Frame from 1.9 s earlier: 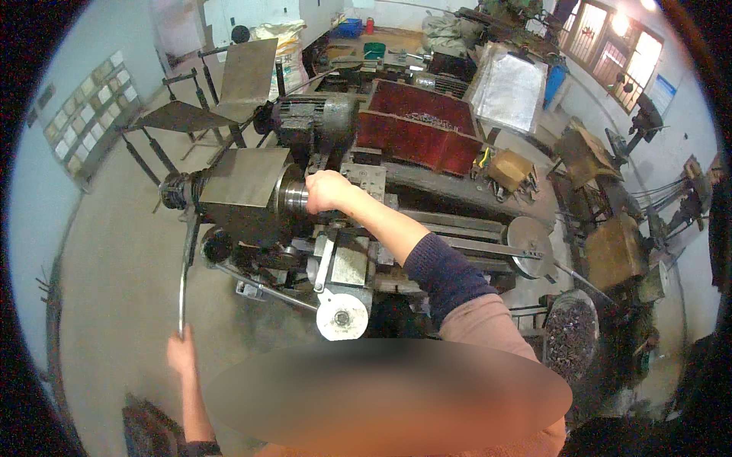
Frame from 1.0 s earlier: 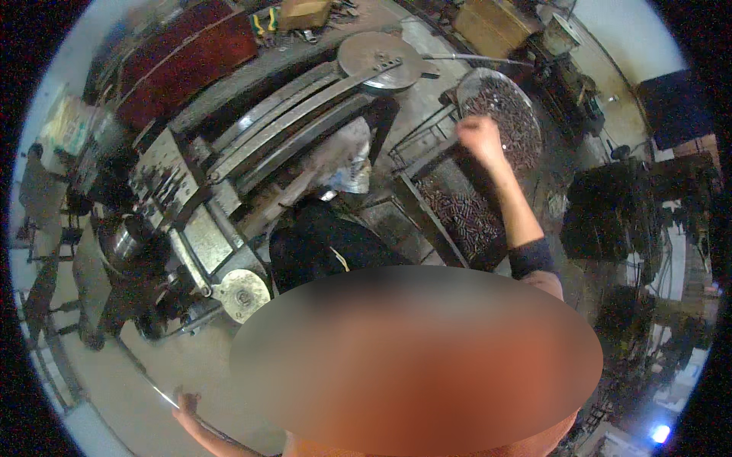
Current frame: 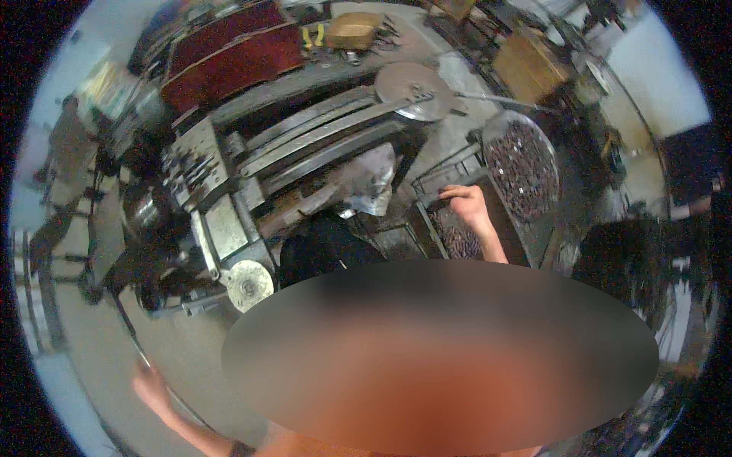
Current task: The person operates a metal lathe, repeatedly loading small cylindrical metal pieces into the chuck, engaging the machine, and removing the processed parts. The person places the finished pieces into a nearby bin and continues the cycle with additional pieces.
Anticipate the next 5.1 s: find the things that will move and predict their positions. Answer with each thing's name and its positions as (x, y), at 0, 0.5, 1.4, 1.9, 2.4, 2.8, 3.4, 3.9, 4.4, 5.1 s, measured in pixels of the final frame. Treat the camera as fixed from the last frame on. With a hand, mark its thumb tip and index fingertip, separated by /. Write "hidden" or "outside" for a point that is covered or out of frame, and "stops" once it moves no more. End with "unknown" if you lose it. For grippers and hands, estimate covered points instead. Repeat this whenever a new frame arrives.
long steel clamping lever: (137, 345) (147, 392) (147, 392) (147, 392) (147, 376) (152, 378) (132, 387) (136, 382) stops
steel lever with large gray disc: (471, 96) (471, 96) (471, 96) (471, 96) (471, 96) (471, 96) (471, 96) (471, 96) (463, 96) (477, 125)
steel lathe tool carriage: (200, 169) (200, 169) (200, 169) (200, 169) (200, 169) (200, 169) (200, 169) (200, 169) (253, 148) (227, 161)
small hollow metal cylinder: (446, 195) (270, 249) (262, 265) (234, 265) (168, 190) hidden hidden hidden hidden hidden
left hand: (152, 363)/(144, 362) (262, 251)/(287, 262) (265, 271)/(260, 272) (200, 297)/(193, 287) (177, 399)/(167, 396) (196, 393)/(190, 399) (152, 411)/(152, 411) (182, 323)/(177, 325) (194, 319)/(188, 320) (169, 304)/(171, 305)
right hand: (455, 207)/(442, 195) (300, 289)/(276, 255) (285, 284)/(274, 268) (258, 296)/(250, 269) (183, 189)/(179, 182) (181, 190)/(182, 182) (186, 183)/(184, 178) (178, 185)/(165, 180) (454, 104)/(453, 91) (487, 141)/(494, 135)

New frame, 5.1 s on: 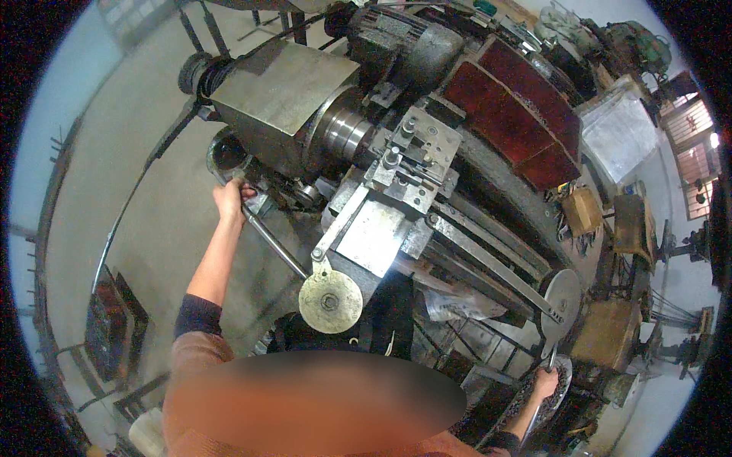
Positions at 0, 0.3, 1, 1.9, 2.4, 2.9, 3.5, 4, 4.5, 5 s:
long steel clamping lever: (134, 192) (134, 192) (134, 192) (134, 192) (134, 192) (134, 192) (141, 179) (170, 189) (175, 181) (172, 167)
steel lever with brass-colored disc: (277, 247) (277, 247) (263, 285) (261, 287) (261, 282) stops
steel lever with large gray disc: (552, 354) (547, 355) (560, 356) (559, 351) (579, 344) stops
steel lathe tool carriage: (416, 162) (417, 159) (409, 183) (399, 181) (411, 186) (424, 186) (407, 181) stops
small metal switch handle: hidden hidden (240, 195) (240, 195) (240, 194) (255, 195) (247, 198) stops
left hand: (240, 181)/(240, 181) (238, 178)/(238, 178) (181, 258)/(179, 256) (183, 257)/(185, 258) (234, 203)/(227, 195) (254, 200)/(248, 195) (133, 180)/(129, 176) (170, 243)/(161, 244) (174, 215)/(175, 212) (173, 192)/(175, 195)
right hand: (544, 371)/(551, 371) (536, 368)/(542, 372) (551, 371)/(556, 376) (553, 360)/(563, 357) (572, 354)/(587, 346) (562, 352)/(570, 346) (368, 150)/(373, 144) (372, 145)/(383, 138) (564, 203)/(572, 174) (467, 411)/(470, 409)

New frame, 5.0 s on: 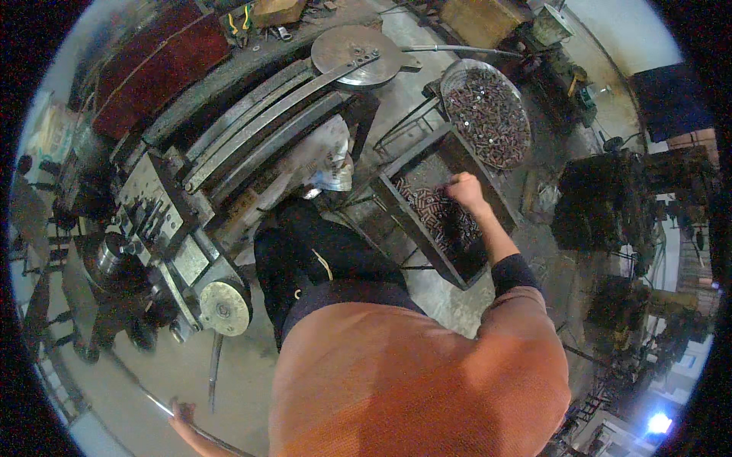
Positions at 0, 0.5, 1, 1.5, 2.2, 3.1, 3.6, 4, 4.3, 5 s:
long steel clamping lever: (149, 395) (151, 397) (144, 394) (172, 427) (172, 427) (181, 406) (161, 417) (145, 408) (159, 416) (159, 416)
steel lever with large gray disc: (426, 48) (426, 48) (426, 48) (426, 48) (426, 48) (426, 48) (426, 48) (426, 48) (426, 48) (443, 62)
steel lathe tool carriage: (154, 208) (154, 208) (154, 208) (154, 208) (154, 208) (154, 208) (154, 208) (154, 208) (154, 208) (212, 162)
small hollow metal cylinder: hidden hidden (410, 163) (220, 270) (156, 287) (131, 230) (130, 227) hidden hidden hidden
left hand: (170, 399)/(174, 397) (174, 402)/(173, 397) (153, 390)/(144, 384) (212, 269)/(239, 259) (156, 301)/(165, 296) (207, 424)/(203, 426) (182, 441)/(183, 441) (162, 433)/(160, 432) (157, 356)/(153, 353) (193, 373)/(192, 373)
right hand: (450, 188)/(451, 182) (411, 189)/(414, 183) (418, 189)/(405, 168) (267, 313)/(224, 277) (177, 288)/(161, 285) (132, 230)/(129, 222) (131, 226)/(129, 220) (132, 224)/(129, 216) (206, 135)/(184, 128) (454, 71)/(453, 58)

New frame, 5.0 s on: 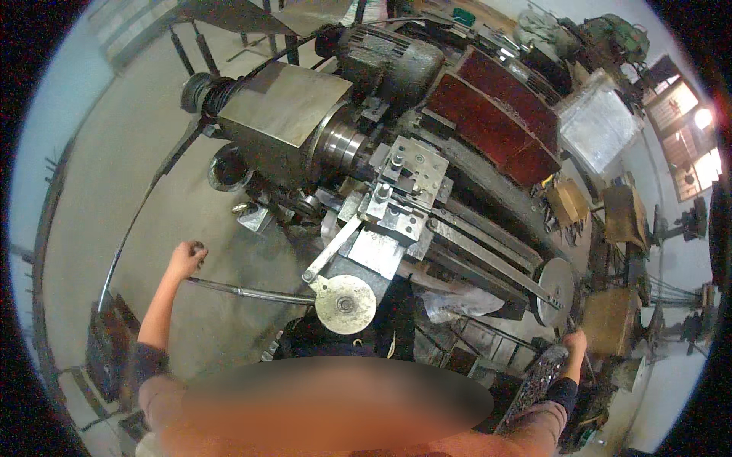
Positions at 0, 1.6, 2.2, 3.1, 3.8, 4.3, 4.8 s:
long steel clamping lever: (140, 209) (140, 209) (140, 209) (140, 209) (140, 209) (164, 220) (174, 237)
steel lever with brass-colored disc: (274, 296) (283, 286) (285, 265) stops
steel lever with large gray disc: (573, 327) (563, 335) (545, 348) (565, 343) stops
small metal switch handle: (242, 209) (242, 209) (243, 213) (243, 218) (242, 223) (246, 227) (246, 227)
left hand: (208, 253)/(205, 248) (202, 238)/(201, 235) (236, 191)/(232, 186) (249, 219)/(241, 209) (245, 224)/(241, 213) (150, 246)/(147, 253) (178, 273)/(167, 278)
right hand: (569, 336)/(577, 328) (560, 341)/(565, 345) (539, 361)/(543, 364) (514, 360)/(524, 356) (493, 244)/(497, 220) (362, 185)/(366, 174) (402, 174)/(409, 164)

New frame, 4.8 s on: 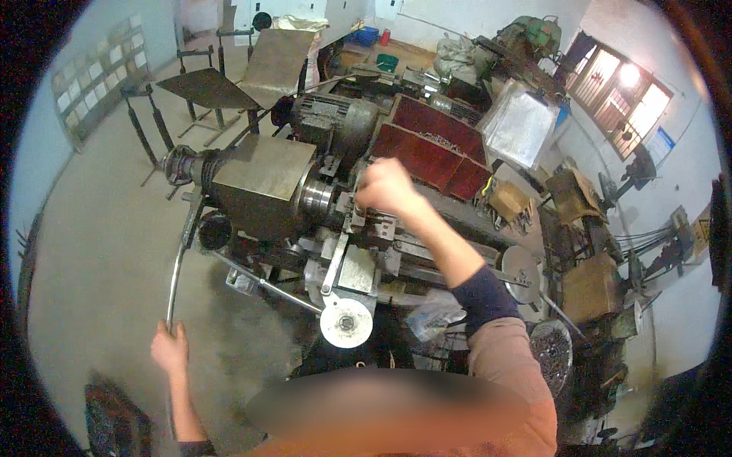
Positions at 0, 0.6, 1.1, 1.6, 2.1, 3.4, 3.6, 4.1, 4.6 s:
long steel clamping lever: (174, 286) (164, 258) (173, 255) (178, 260) (200, 310) stops
small hollow metal cylinder: hidden hidden hidden (487, 371) (443, 324) (399, 305) stops
left hand: (179, 324)/(167, 331) (167, 284)/(165, 281) (172, 284)/(171, 284) (167, 288)/(158, 277) (415, 320)/(414, 311) (391, 308)/(389, 310) (395, 308)/(393, 313) (385, 300)/(382, 316) (389, 308)/(390, 326)
right hand: (369, 196)/(372, 189) (532, 315)/(536, 303) (464, 395)/(465, 388) (477, 385)/(486, 371) (461, 372)/(435, 330) (409, 351)/(400, 312) (403, 348)/(399, 314) (396, 349)/(391, 316) (412, 354)/(393, 317)

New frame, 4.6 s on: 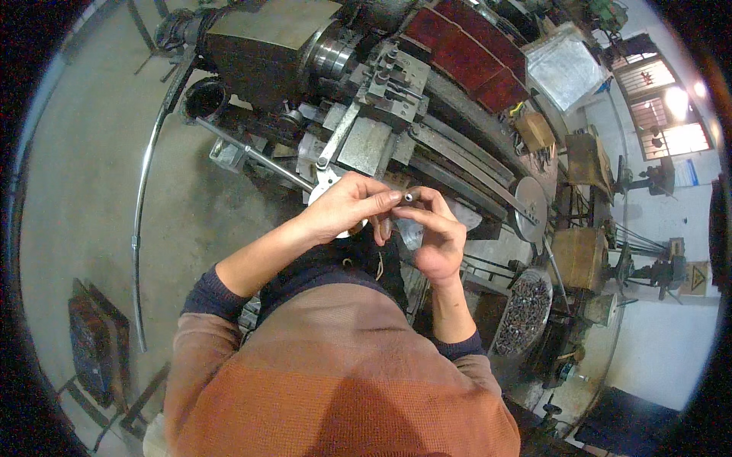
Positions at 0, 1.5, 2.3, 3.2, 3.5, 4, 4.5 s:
long steel clamping lever: (142, 189) (147, 171) (105, 158) (107, 166) stops
steel lever with large gray disc: (549, 250) (549, 250) (549, 250) (543, 258) (527, 264) (525, 263) (546, 250)
steel lathe tool carriage: (393, 87) hidden hidden (381, 101) (381, 96) (377, 94) (376, 92)
small hollow metal cylinder: (407, 198) (351, 72) hidden hidden hidden hidden hidden
left hand: (398, 195)/(394, 219) (150, 227)/(140, 223) (119, 157)/(116, 149) (203, 123)/(208, 133) (216, 127)/(215, 128) (216, 126)/(215, 127) (218, 126)/(225, 128)
right hand: (418, 262)/(400, 209) (362, 86)/(356, 74) (373, 85)/(367, 66) (542, 269)/(549, 263) (521, 284)/(528, 285) (519, 281)/(523, 286) (550, 260)/(552, 262)

